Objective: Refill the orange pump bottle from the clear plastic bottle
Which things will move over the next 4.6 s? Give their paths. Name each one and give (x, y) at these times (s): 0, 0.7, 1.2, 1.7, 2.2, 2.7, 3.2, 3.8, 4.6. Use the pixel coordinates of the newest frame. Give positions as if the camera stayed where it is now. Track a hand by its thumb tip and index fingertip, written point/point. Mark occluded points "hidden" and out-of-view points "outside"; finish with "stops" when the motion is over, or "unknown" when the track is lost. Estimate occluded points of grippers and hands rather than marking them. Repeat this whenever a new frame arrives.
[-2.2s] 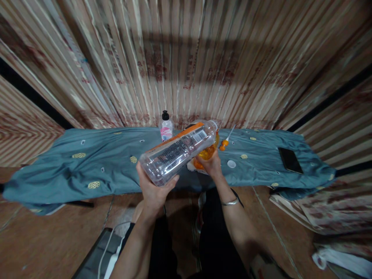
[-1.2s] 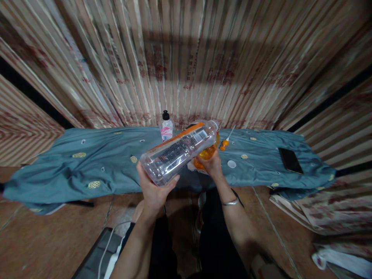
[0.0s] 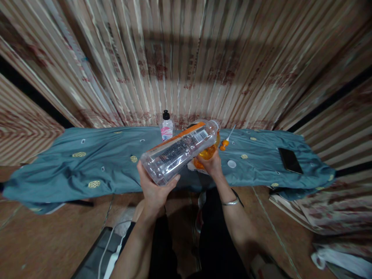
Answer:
clear plastic bottle with orange label: (178, 153) (178, 153) (178, 153) (177, 154) (177, 154) (175, 155) (175, 155) (174, 155) (172, 159)
left hand: (180, 174)/(149, 154) (181, 175)/(149, 154) (180, 174)/(150, 156) (180, 174)/(150, 157) (177, 174)/(150, 158) (176, 173)/(150, 160) (173, 175)/(149, 159) (173, 173)/(149, 161) (172, 177)/(148, 167)

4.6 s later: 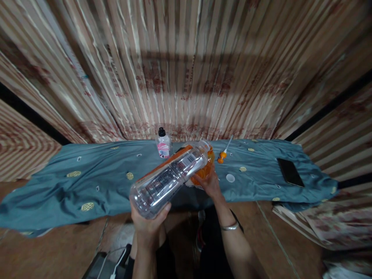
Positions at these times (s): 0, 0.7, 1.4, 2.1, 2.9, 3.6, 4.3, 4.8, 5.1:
left hand: (168, 200)/(144, 189) (166, 201)/(144, 190) (166, 202)/(140, 191) (167, 204)/(142, 190) (168, 203)/(140, 192) (170, 204)/(137, 189) (170, 204)/(141, 193) (169, 205)/(140, 192) (166, 206)/(136, 192)

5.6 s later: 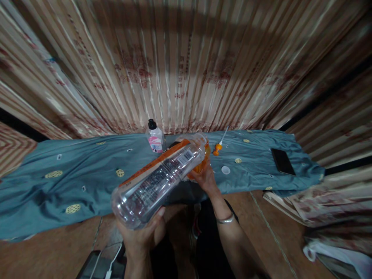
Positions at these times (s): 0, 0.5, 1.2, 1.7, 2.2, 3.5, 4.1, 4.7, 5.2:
left hand: (162, 205)/(130, 197) (162, 205)/(128, 194) (163, 205)/(125, 192) (163, 205)/(124, 192) (162, 205)/(126, 190) (162, 207)/(125, 192) (163, 206)/(124, 190) (163, 206)/(125, 191) (163, 207)/(127, 193)

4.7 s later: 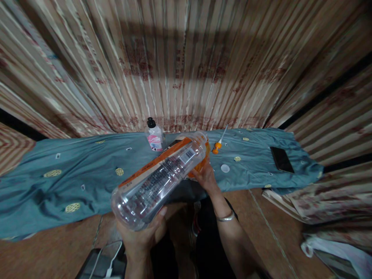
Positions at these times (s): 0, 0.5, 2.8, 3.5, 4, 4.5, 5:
left hand: (163, 205)/(125, 190) (163, 205)/(126, 191) (165, 203)/(129, 188) (166, 201)/(128, 183) (168, 203)/(134, 183) (167, 203)/(131, 185) (167, 205)/(130, 187)

